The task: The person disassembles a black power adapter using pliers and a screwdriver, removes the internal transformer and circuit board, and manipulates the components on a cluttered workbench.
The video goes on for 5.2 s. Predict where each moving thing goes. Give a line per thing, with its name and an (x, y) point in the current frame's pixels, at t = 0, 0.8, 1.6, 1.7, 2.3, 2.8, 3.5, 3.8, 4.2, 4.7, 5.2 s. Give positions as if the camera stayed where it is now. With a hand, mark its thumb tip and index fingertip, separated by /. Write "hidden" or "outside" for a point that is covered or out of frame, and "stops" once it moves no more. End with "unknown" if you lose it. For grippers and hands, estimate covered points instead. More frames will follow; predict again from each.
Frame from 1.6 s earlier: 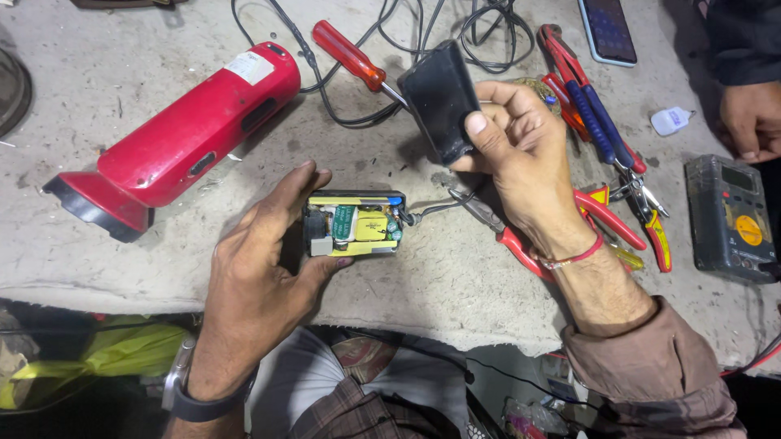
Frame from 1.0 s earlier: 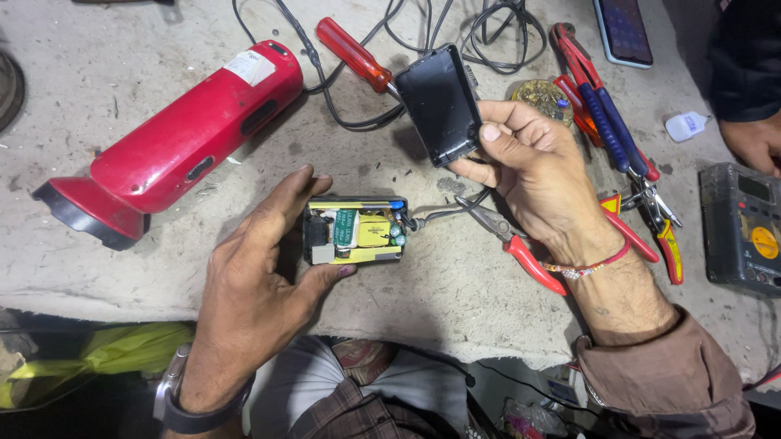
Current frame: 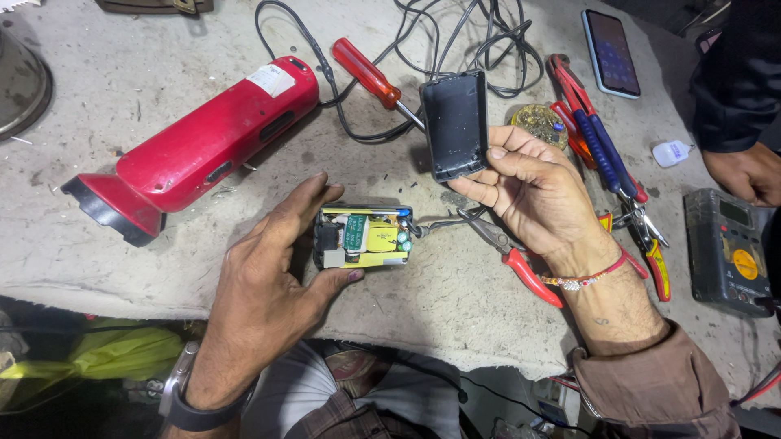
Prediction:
black adapter cover with label: (455, 124) (446, 127) (440, 132) (436, 141) stops
black adapter bottom casing: (360, 238) (358, 235) (360, 238) (360, 238) (357, 233) (388, 202) (410, 171) (385, 190) (380, 196) (399, 212) (394, 212)
adapter circuit board with yellow transformer: (367, 238) (366, 234) (367, 238) (367, 238) (365, 232) (403, 190) (398, 189) (395, 188) (409, 203) (418, 215) (414, 217)
left hand: (362, 277)/(321, 173) (361, 274)/(319, 169) (360, 276)/(320, 173) (360, 277)/(320, 174) (363, 276)/(301, 165) (376, 199)/(306, 134) (417, 213)/(336, 105) (407, 230)/(354, 124) (411, 255)/(395, 144) (411, 269)/(413, 179) (412, 279)/(407, 174)
right hand: (495, 150)/(476, 141) (490, 146)/(469, 136) (466, 169)/(476, 109) (468, 167)/(481, 97) (438, 208)/(440, 140) (409, 240)/(404, 169) (461, 167)/(420, 159) (414, 233)/(425, 158) (414, 251)/(423, 167) (417, 261)/(420, 190) (414, 265)/(417, 187)

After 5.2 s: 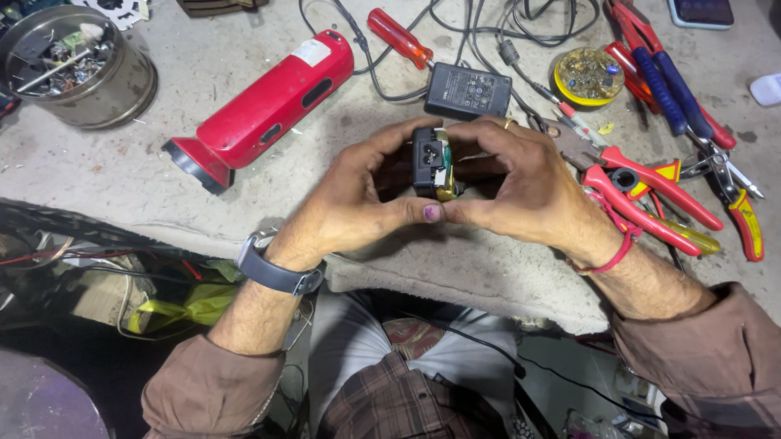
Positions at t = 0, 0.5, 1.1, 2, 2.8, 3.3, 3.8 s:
black adapter bottom casing: (425, 161) (419, 169) (418, 173) (399, 152) (423, 176) (398, 206) (388, 215)
adapter circuit board with yellow transformer: (444, 165) (441, 174) (439, 177) (414, 153) (421, 172) (398, 202) (389, 213)
left hand: (440, 221)/(436, 123) (439, 226)/(433, 135) (433, 229)/(434, 139) (405, 198)/(407, 96) (424, 216)/(425, 145) (400, 249)/(407, 182) (393, 256)/(403, 188)
right hand: (448, 213)/(448, 136) (438, 217)/(447, 155) (436, 219)/(450, 154) (440, 214)/(444, 130) (469, 181)/(459, 137) (676, 2)/(670, 11) unknown

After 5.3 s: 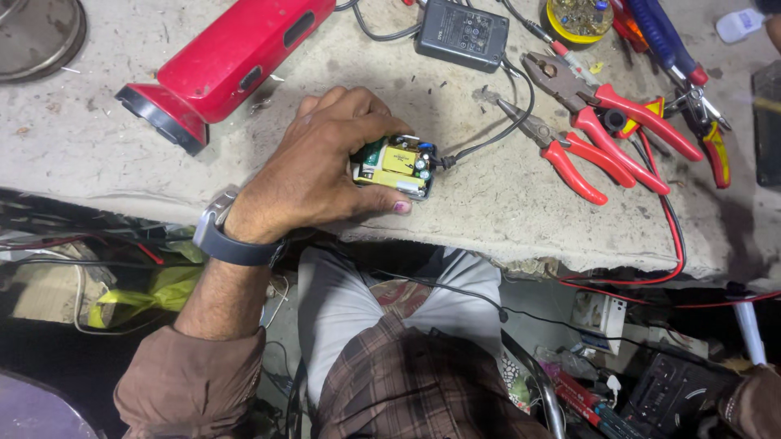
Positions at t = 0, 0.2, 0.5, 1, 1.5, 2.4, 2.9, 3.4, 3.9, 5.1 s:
black adapter bottom casing: (394, 167) (393, 167) (395, 167) (396, 168) (395, 169) (391, 170) (390, 168) (392, 159) (375, 140) (406, 140)
adapter circuit board with yellow transformer: (395, 163) (394, 163) (396, 163) (397, 164) (396, 165) (393, 166) (391, 164) (392, 155) (394, 141) (427, 140)
yellow tester screwdriver: hidden (713, 138) (532, 175) (513, 170) (515, 180) (514, 175) (511, 175) (548, 178) (542, 200) (542, 200)
left hand: (405, 219)/(410, 139) (404, 220)/(411, 138) (404, 219)/(413, 135) (404, 226)/(412, 137) (403, 222)/(408, 142) (404, 224)/(405, 141) (406, 223)/(401, 139) (414, 210)/(390, 100) (390, 187)/(328, 44) (425, 203)/(424, 108)
right hand: (715, 173)/(747, 146) (706, 178)/(727, 154) (556, 186)/(572, 161) (528, 183)/(540, 155) (547, 188)/(545, 167) (540, 178)/(539, 156) (541, 181)/(539, 164) (569, 193)/(584, 174) (457, 218)/(474, 109) (429, 187)/(427, 108)

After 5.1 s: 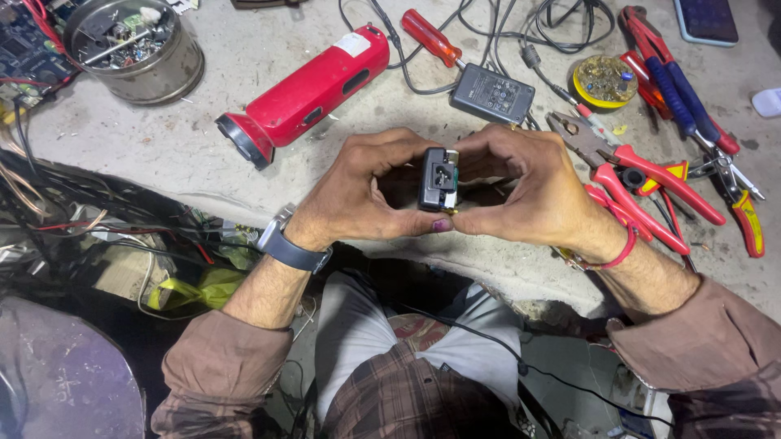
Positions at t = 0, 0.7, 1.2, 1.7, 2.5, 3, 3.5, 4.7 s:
black adapter bottom casing: (432, 179) (425, 145) (429, 151) (438, 125) (446, 139) (401, 135) (417, 123) (414, 119)
adapter circuit board with yellow transformer: (450, 180) (474, 149) (463, 150) (466, 133) (482, 131) (501, 116) (482, 107) (490, 102)
left hand: (443, 235)/(451, 154) (435, 176)/(435, 101) (435, 159)/(427, 98) (448, 165)/(416, 91) (455, 199)/(421, 100) (412, 196)/(393, 93) (448, 181)/(429, 106) (431, 170)/(407, 117)
right hand: (449, 222)/(453, 154) (457, 177)/(478, 112) (457, 178)/(467, 108) (453, 197)/(461, 95) (472, 191)/(476, 82) (488, 172)/(499, 66) (465, 159)/(498, 73) (518, 142)/(482, 106)

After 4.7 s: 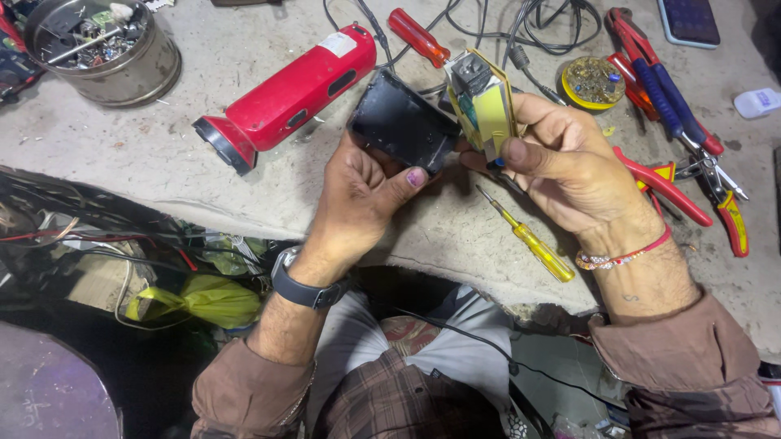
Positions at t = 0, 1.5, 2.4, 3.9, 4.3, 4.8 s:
black adapter bottom casing: (403, 122) (380, 129) (380, 129) (405, 145) (408, 143) (416, 152)
adapter circuit board with yellow transformer: (481, 105) (518, 91) (503, 101) (442, 146) (444, 146) (449, 153)
left hand: (420, 174)/(395, 119) (475, 147)/(466, 144) (463, 147)/(459, 133) (458, 205)/(369, 87) (440, 193)/(402, 97) (447, 195)/(421, 110)
right hand: (510, 146)/(473, 108) (533, 149)/(485, 102) (517, 156)/(474, 106) (464, 191)/(453, 131) (460, 197)/(451, 128) (453, 198)/(459, 132)

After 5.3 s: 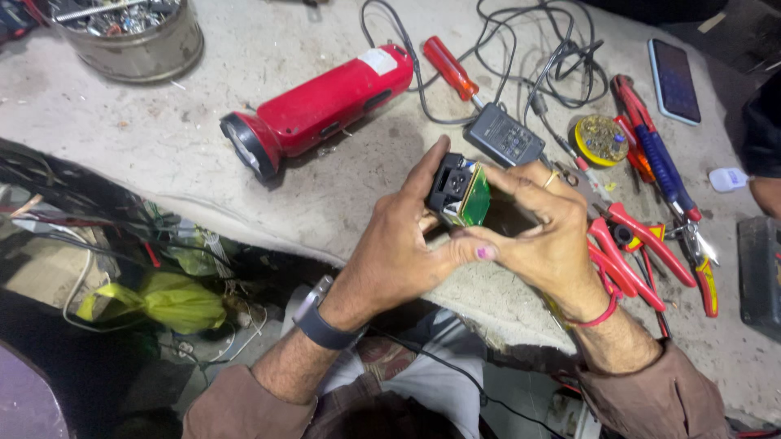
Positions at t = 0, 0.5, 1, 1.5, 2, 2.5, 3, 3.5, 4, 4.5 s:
black adapter bottom casing: (444, 185) (445, 191) (447, 181) (447, 214) (459, 225) (458, 230) (458, 226) (455, 237) (456, 239) hidden
adapter circuit board with yellow transformer: (466, 195) (445, 216) (436, 208) (444, 193) (456, 200) (453, 207) (452, 206) (450, 212) (441, 211) (438, 216)
left hand: (491, 248)/(445, 138) (446, 234)/(438, 165) (425, 218)/(409, 146) (431, 185)/(417, 132) (455, 199)/(448, 158) (441, 239)/(467, 185) (446, 240)/(463, 182) (442, 240)/(462, 189) (452, 268)/(465, 189) (443, 252)/(455, 195)
right hand: (462, 237)/(484, 166) (458, 240)/(461, 186) (454, 236)/(462, 192) (498, 199)/(467, 181) (488, 238)/(485, 214) (492, 238)/(480, 220) (478, 241)/(484, 223) (478, 247)/(470, 237) (472, 264)/(463, 251) (465, 256)/(476, 228)

